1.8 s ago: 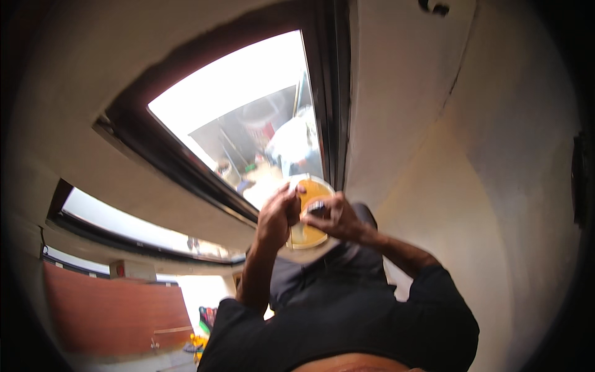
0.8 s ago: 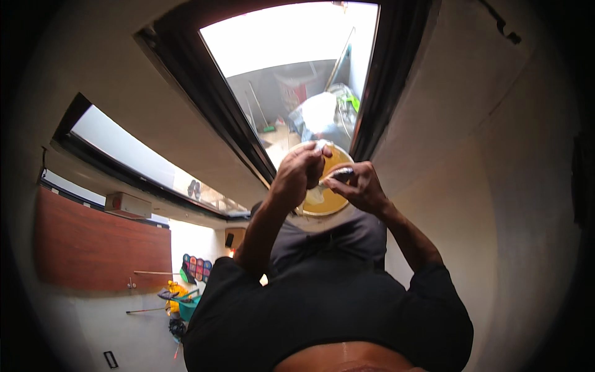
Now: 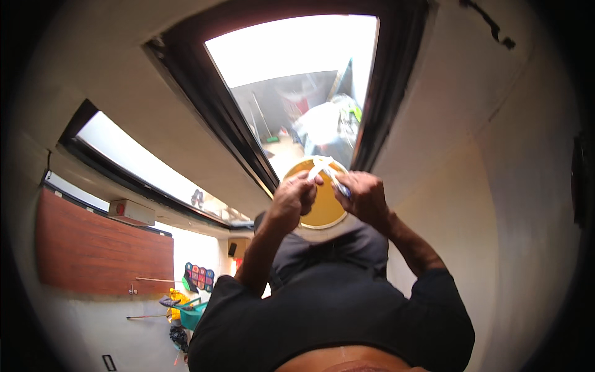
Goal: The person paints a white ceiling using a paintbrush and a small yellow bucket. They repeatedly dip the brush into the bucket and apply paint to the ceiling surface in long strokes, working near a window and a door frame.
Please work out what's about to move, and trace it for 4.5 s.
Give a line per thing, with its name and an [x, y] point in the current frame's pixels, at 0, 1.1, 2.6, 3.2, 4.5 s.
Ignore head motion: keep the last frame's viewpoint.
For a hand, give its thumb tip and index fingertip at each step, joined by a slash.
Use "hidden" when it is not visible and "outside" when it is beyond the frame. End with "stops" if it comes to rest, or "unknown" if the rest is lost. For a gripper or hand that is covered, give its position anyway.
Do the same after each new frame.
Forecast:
small yellow paint bucket: [316, 195] [302, 206] [309, 205] [317, 203] [326, 204]
wide flat paintbrush: [333, 179] outside outside outside outside
left hand: [310, 178]/[319, 182] [291, 174]/[301, 177] [302, 173]/[311, 178] [305, 173]/[315, 177] [312, 171]/[319, 176]
right hand: [337, 190]/[341, 180] outside outside outside outside

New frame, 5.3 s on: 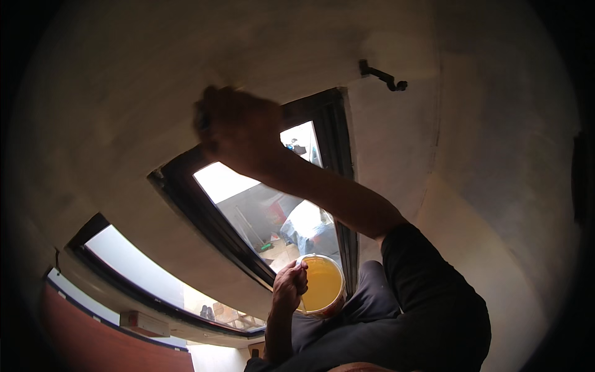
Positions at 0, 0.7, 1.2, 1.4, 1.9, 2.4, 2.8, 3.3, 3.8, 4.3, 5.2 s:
wide flat paintbrush: [206, 116] [244, 73] [430, 54] [401, 129] [349, 250] [320, 266] [323, 266] [323, 264] [314, 270] [317, 274] [322, 260]
right hand: [201, 114]/[212, 112] [254, 63]/[260, 58] [460, 61]/[456, 58] [445, 132]/[440, 126] [364, 236]/[362, 235] [321, 268]/[327, 264] [323, 269]/[329, 265] [325, 268]/[327, 260] [320, 274]/[319, 265] [320, 277]/[324, 270] [328, 269]/[332, 261]

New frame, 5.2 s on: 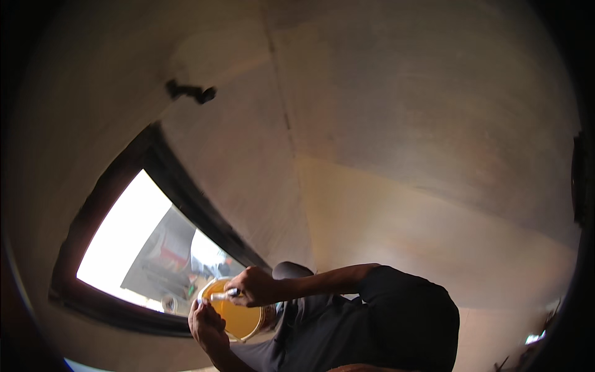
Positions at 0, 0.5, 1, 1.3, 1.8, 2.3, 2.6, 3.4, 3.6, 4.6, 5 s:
wide flat paintbrush: [221, 296] [227, 296] [230, 287] [231, 299] [233, 298] [255, 233] [307, 43] [279, 23] [276, 21] [280, 23] [235, 34]
left hand: [200, 304]/[204, 304] [199, 300]/[205, 297] [206, 301]/[213, 299] [203, 295]/[210, 294] [204, 297]/[213, 294] [196, 303]/[203, 303] [196, 305]/[203, 305] [196, 311]/[203, 311] [195, 312]/[202, 312] [200, 312]/[207, 312] [201, 315]/[208, 315]
right hand: [233, 301]/[231, 291] [233, 299]/[231, 288] [240, 291]/[236, 281] [236, 302]/[232, 292] [239, 300]/[234, 291] [277, 222]/[276, 217] [315, 44]/[316, 43] [285, 17]/[289, 19] [283, 17]/[286, 20] [287, 15]/[288, 18] [241, 29]/[244, 30]

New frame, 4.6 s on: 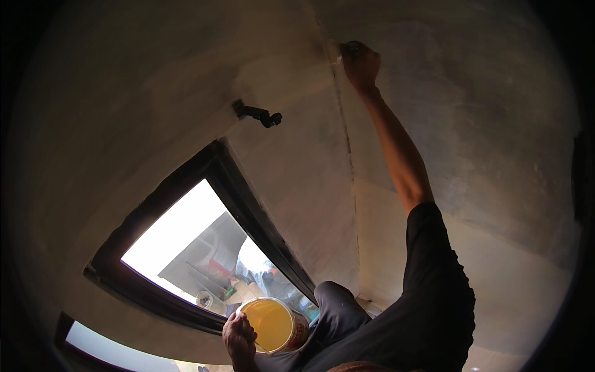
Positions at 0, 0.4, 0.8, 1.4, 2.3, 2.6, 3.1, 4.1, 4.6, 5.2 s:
wide flat paintbrush: [339, 52] [297, 64] [289, 62] [298, 60] [335, 51] [328, 49] [190, 124] [293, 290] [271, 309] [273, 310]
left hand: [236, 316]/[243, 317] [236, 319]/[243, 320] [234, 322]/[241, 323] [236, 321]/[243, 322] [234, 323]/[240, 324] [232, 325]/[240, 325] [230, 323]/[238, 323] [236, 317]/[245, 317] [240, 312]/[249, 309] [241, 309]/[249, 306]
right hand: [345, 44]/[347, 46] [303, 59]/[306, 60] [298, 60]/[299, 59] [304, 54]/[308, 56] [340, 44]/[343, 46] [332, 42]/[336, 45] [189, 127]/[196, 126] [311, 268]/[308, 266] [271, 313]/[276, 306] [273, 313]/[275, 306]

